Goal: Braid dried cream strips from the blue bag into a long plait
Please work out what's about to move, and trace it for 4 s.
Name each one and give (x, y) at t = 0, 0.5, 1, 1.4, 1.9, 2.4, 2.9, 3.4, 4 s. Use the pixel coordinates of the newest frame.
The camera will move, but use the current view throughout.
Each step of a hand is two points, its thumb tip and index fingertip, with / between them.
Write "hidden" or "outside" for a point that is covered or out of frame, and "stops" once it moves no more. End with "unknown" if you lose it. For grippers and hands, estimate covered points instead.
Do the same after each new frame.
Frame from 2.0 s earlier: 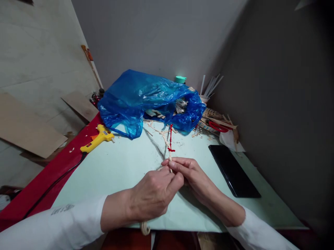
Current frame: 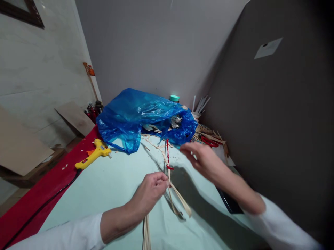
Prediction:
right hand: (183, 151)/(179, 155) (177, 119)/(179, 119) (181, 120)/(179, 118) (182, 119)/(181, 120) (189, 120)/(187, 121) (201, 139)/(202, 146) (197, 137)/(199, 149) (188, 122)/(187, 124) (182, 122)/(180, 122)

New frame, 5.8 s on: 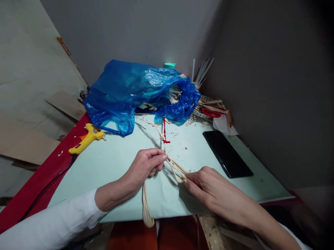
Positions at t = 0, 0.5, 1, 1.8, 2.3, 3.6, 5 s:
narrow cream husk strip: (180, 169) (180, 163) (176, 158) (173, 155) (172, 160) hidden hidden
left hand: (167, 155)/(166, 163) (167, 154)/(167, 165) (168, 153)/(167, 165) (170, 152)/(170, 160) (169, 156)/(174, 159) (166, 154)/(169, 159) (163, 160)/(165, 158)
right hand: (184, 180)/(200, 196) (186, 168)/(183, 158) (177, 163)/(182, 173) (179, 157)/(175, 158) (173, 167)/(169, 174) (163, 174)/(161, 174) (165, 156)/(171, 174)

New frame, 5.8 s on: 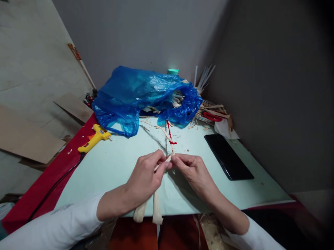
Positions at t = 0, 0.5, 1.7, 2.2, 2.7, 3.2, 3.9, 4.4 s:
left hand: (168, 161)/(166, 168) (176, 176)/(174, 181) (171, 164)/(167, 164) (171, 163)/(166, 168) (176, 166)/(173, 167) (172, 167)/(174, 173) (178, 184)/(175, 195) (177, 161)/(175, 162)
right hand: (173, 156)/(171, 170) (171, 156)/(169, 167) (172, 167)/(167, 161) (172, 183)/(164, 189) (174, 165)/(170, 165) (172, 162)/(175, 177) (172, 162)/(163, 166) (174, 163)/(162, 158)

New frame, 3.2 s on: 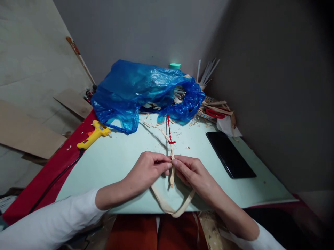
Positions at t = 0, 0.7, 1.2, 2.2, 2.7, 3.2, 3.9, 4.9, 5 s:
left hand: (172, 165)/(174, 171) (178, 182)/(174, 193) (177, 158)/(175, 159) (174, 163)/(175, 168) (174, 164)/(172, 164) (171, 164)/(169, 162) (170, 166)/(170, 169) (178, 160)/(180, 160) (178, 162)/(176, 165)
right hand: (172, 159)/(175, 175) (172, 159)/(163, 163) (174, 161)/(162, 155) (179, 182)/(171, 177) (172, 164)/(165, 160) (172, 164)/(171, 176) (175, 160)/(175, 172) (176, 166)/(171, 162) (178, 169)/(175, 166)

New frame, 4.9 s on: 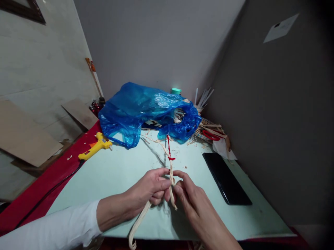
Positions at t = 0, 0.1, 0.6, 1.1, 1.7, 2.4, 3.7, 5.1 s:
cream husk plait with red tie: (171, 174) (171, 177) (169, 175) (171, 173) (171, 172) (170, 169) (173, 166) (169, 149)
left hand: (175, 180)/(177, 179) (175, 182)/(173, 185) (175, 183)/(168, 185) (176, 182)/(169, 185) (176, 180)/(169, 183) (176, 181)/(169, 184) (169, 181)/(164, 186) (174, 129)/(176, 130)
right hand: (173, 186)/(168, 181) (175, 190)/(172, 186) (182, 165)/(181, 174) (177, 117)/(179, 113) (178, 117)/(180, 113) (177, 118)/(178, 114) (181, 114)/(180, 114) (185, 114)/(182, 116)

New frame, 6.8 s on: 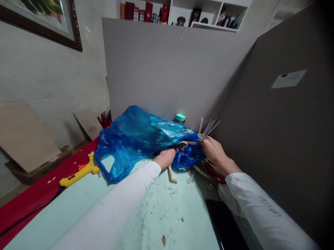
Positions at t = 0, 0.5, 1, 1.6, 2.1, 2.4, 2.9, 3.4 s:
cream husk plait with red tie: (172, 175) (172, 175) (169, 167) (168, 165) (160, 165) (161, 163) (159, 172) (152, 174)
blue plastic bag: (146, 138) (144, 138) (144, 135) (145, 136) (138, 134) (138, 134) (136, 138) (136, 138)
broad cream husk strip: (192, 143) (190, 141) (183, 141) (188, 138) (213, 142) (201, 121) (174, 141) (174, 157)
left hand: (175, 160)/(174, 155) (172, 157)/(172, 155) (174, 148)/(173, 146) (165, 147)/(169, 146) (164, 149)/(163, 144) (164, 149)/(163, 144) (155, 164)/(156, 166) (149, 168)/(150, 173)
right hand: (203, 146)/(199, 147) (199, 144)/(198, 146) (188, 145)/(188, 147) (201, 140)/(199, 142) (236, 147)/(233, 152) (222, 138)/(221, 143) (184, 163)/(184, 168) (173, 179)/(174, 183)

